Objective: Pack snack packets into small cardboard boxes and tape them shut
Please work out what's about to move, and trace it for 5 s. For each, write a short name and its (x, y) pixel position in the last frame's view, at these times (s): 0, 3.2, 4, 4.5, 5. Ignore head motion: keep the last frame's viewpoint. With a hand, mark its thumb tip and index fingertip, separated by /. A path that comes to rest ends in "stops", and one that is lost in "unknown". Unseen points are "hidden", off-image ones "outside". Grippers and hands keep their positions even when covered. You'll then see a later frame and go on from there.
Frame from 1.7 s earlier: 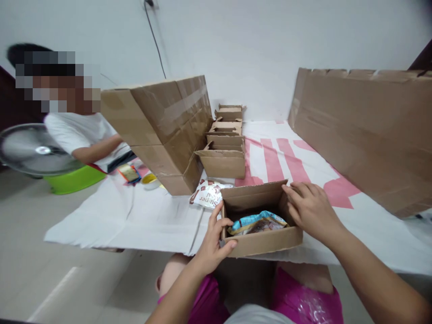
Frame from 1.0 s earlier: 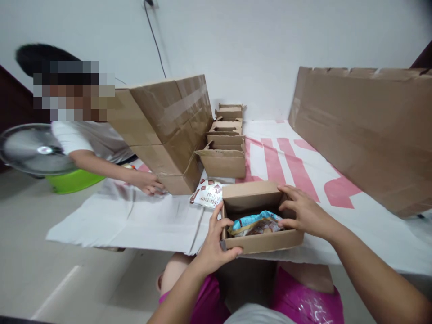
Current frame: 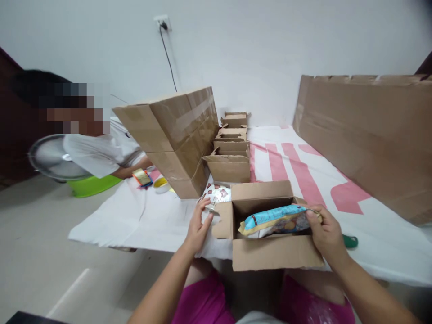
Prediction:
small cardboard box with notched flaps: (267, 225) (222, 190) (227, 188) stops
blue and yellow snack packet: (275, 221) (277, 252) (279, 253) (287, 237) (261, 145)
left hand: (211, 216)/(212, 202) (209, 217)/(201, 210) (251, 267)/(246, 240) (281, 283)/(268, 224) unknown
right hand: (306, 211)/(299, 210) (294, 226)/(290, 231) (291, 229)/(287, 232) (307, 201)/(301, 210) (285, 123)/(283, 134)

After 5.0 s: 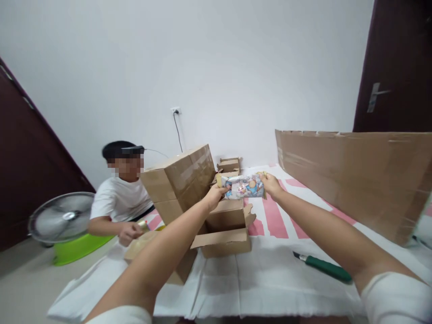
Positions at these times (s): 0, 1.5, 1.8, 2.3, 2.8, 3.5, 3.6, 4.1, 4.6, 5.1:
small cardboard box with notched flaps: (225, 230) (225, 230) (225, 230) (223, 224) (224, 205) (220, 200) stops
blue and yellow snack packet: (242, 186) (223, 254) (224, 254) (225, 251) (226, 232) (219, 220) stops
small cardboard box with clear tape: (162, 257) (162, 257) (162, 257) (162, 257) (162, 257) (162, 257) (162, 257) (162, 257) (184, 258) (252, 254)
small open cardboard box: (223, 195) (223, 195) (223, 195) (223, 195) (224, 184) (223, 179) stops
right hand: (257, 169)/(258, 176) (254, 278)/(251, 276) (254, 279)/(252, 278) (253, 279)/(251, 279) (253, 280)/(252, 280) (254, 278)/(251, 278) (253, 278)/(251, 278) (253, 278)/(251, 278) (252, 276)/(251, 271) (274, 255)/(275, 234)

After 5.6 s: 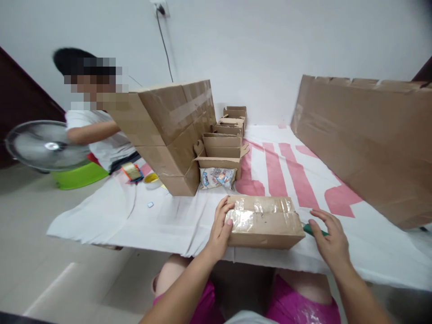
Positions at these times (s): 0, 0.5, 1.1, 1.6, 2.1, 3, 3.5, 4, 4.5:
green utility knife: (313, 230) (314, 197) (264, 212) (325, 219) (317, 244) stops
right hand: (309, 223)/(308, 215) (321, 206)/(315, 196) (273, 208)/(262, 206) (329, 219)/(320, 216) (303, 210)/(298, 204) (267, 202)/(266, 207) (264, 198)/(265, 202) (257, 195)/(259, 197) (255, 187)/(256, 189)

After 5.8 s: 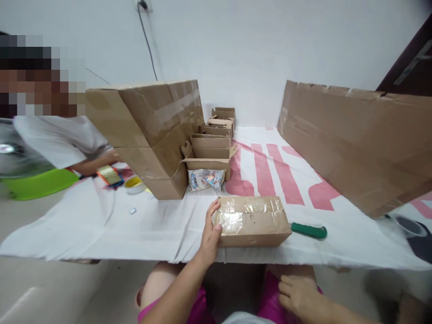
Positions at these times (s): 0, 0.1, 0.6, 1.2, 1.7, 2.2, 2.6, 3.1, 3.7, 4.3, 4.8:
right hand: (286, 303)/(285, 311) (290, 311)/(288, 314) (281, 271)/(275, 275) (269, 207)/(266, 209) (268, 207)/(268, 209) (266, 205)/(265, 207) (266, 214)/(263, 215) (271, 222)/(270, 225) (272, 227)/(274, 236) (274, 234)/(275, 222) (272, 196)/(272, 201)

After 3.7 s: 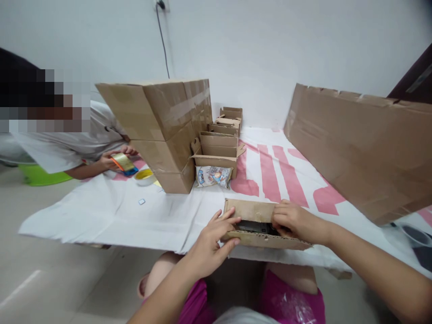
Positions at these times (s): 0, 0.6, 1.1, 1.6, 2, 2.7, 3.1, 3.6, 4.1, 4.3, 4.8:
small cardboard box with clear tape: (261, 225) (262, 224) (264, 222) (260, 224) (260, 218) (259, 216) (259, 218) (261, 216) (260, 216) (262, 223) (258, 222)
left hand: (236, 239)/(238, 237) (237, 240)/(240, 238) (247, 226)/(249, 219) (256, 203)/(263, 199) (259, 189)/(257, 191) (257, 187)/(257, 183) (250, 189)/(254, 181) (237, 203)/(239, 199) (227, 223)/(233, 225) (230, 239)/(233, 236) (247, 236)/(253, 231)
right hand: (278, 225)/(280, 233) (280, 232)/(282, 221) (280, 195)/(279, 199) (279, 201)/(275, 202) (277, 193)/(272, 197) (308, 215)/(306, 219) (307, 301)/(303, 301) (309, 299)/(304, 288) (302, 268)/(304, 275) (322, 253)/(319, 251) (257, 235)/(260, 224)

